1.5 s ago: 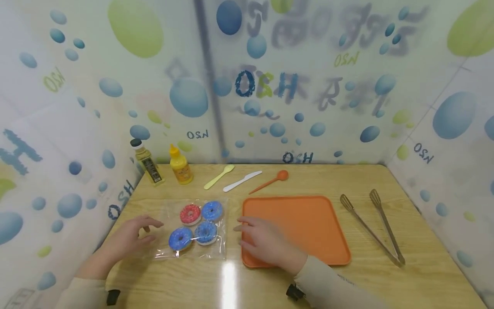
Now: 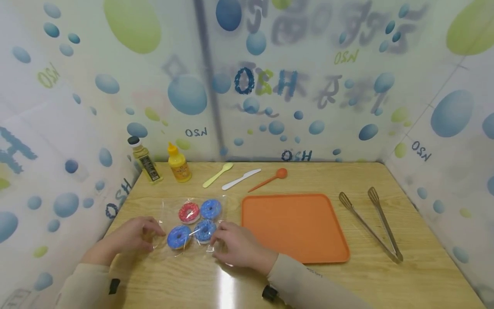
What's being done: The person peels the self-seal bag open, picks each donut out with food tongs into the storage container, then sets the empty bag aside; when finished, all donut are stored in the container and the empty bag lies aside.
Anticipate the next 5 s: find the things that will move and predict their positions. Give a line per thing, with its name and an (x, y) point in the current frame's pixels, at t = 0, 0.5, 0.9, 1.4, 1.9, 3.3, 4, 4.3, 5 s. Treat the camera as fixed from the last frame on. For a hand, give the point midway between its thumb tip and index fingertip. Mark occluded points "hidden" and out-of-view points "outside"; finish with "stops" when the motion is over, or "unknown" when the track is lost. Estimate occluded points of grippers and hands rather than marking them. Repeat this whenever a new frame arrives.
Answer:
right hand: (208, 251) (209, 249) (213, 248) (219, 246) (228, 246) (213, 227) (223, 226) (228, 227) (230, 228)

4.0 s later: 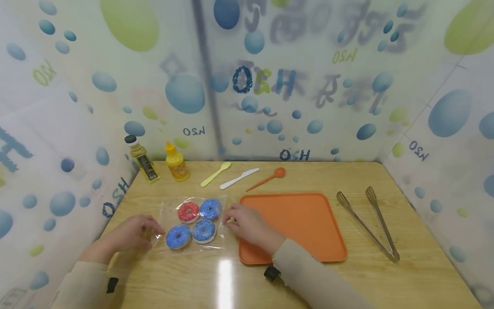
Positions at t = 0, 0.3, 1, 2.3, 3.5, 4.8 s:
clear plastic self-seal bag: (191, 225) (192, 225) (192, 225) (193, 225) (195, 225) (203, 225)
left hand: (154, 242) (154, 241) (154, 241) (154, 241) (156, 241) (188, 222)
right hand: (221, 226) (226, 226) (228, 228) (217, 217) (236, 220) (238, 226)

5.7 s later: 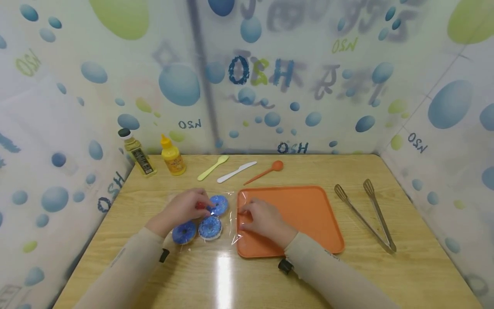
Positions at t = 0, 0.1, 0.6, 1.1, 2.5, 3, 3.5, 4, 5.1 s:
left hand: (209, 211) (209, 212) (209, 210) (208, 208) (205, 203) stops
right hand: (235, 221) (236, 221) (236, 221) (236, 221) (227, 213) (226, 213) (226, 210) (258, 209) (355, 206)

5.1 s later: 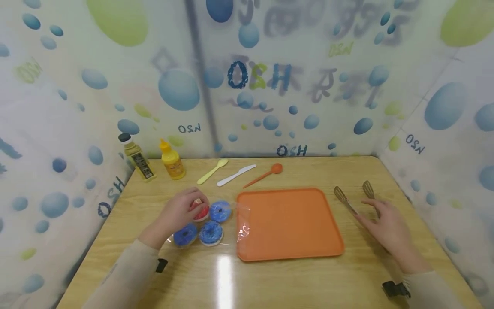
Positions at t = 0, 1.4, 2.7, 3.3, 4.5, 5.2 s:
brown food tongs: (366, 212) (369, 212) (285, 230) (275, 223) (259, 218) (252, 217)
right hand: (355, 208) (371, 216) (292, 235) (282, 228) (259, 221) (256, 220)

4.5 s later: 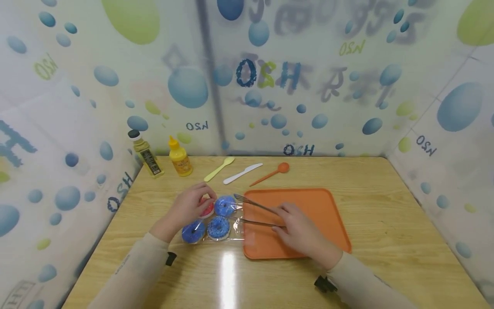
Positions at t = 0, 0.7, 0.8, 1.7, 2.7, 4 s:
brown food tongs: (268, 217) (261, 216) (263, 215) (285, 220) (344, 216) (327, 216)
blue frosted donut: (225, 207) (225, 207) (225, 207) (246, 209) (305, 198) (312, 203)
right hand: (266, 220) (263, 219) (263, 219) (289, 223) (349, 221) (333, 221)

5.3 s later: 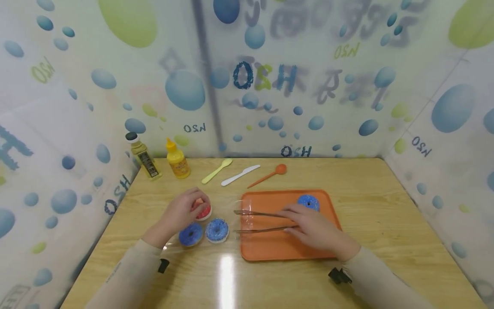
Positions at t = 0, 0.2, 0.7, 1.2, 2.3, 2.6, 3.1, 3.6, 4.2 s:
brown food tongs: (272, 222) (267, 223) (259, 224) (254, 226) (286, 219) (303, 215) (310, 210) stops
blue sprinkled donut: (218, 230) (218, 230) (218, 230) (218, 230) (249, 214) (266, 206) (273, 200) stops
right hand: (275, 223) (269, 223) (262, 223) (257, 226) (293, 222) (309, 218) (315, 215) stops

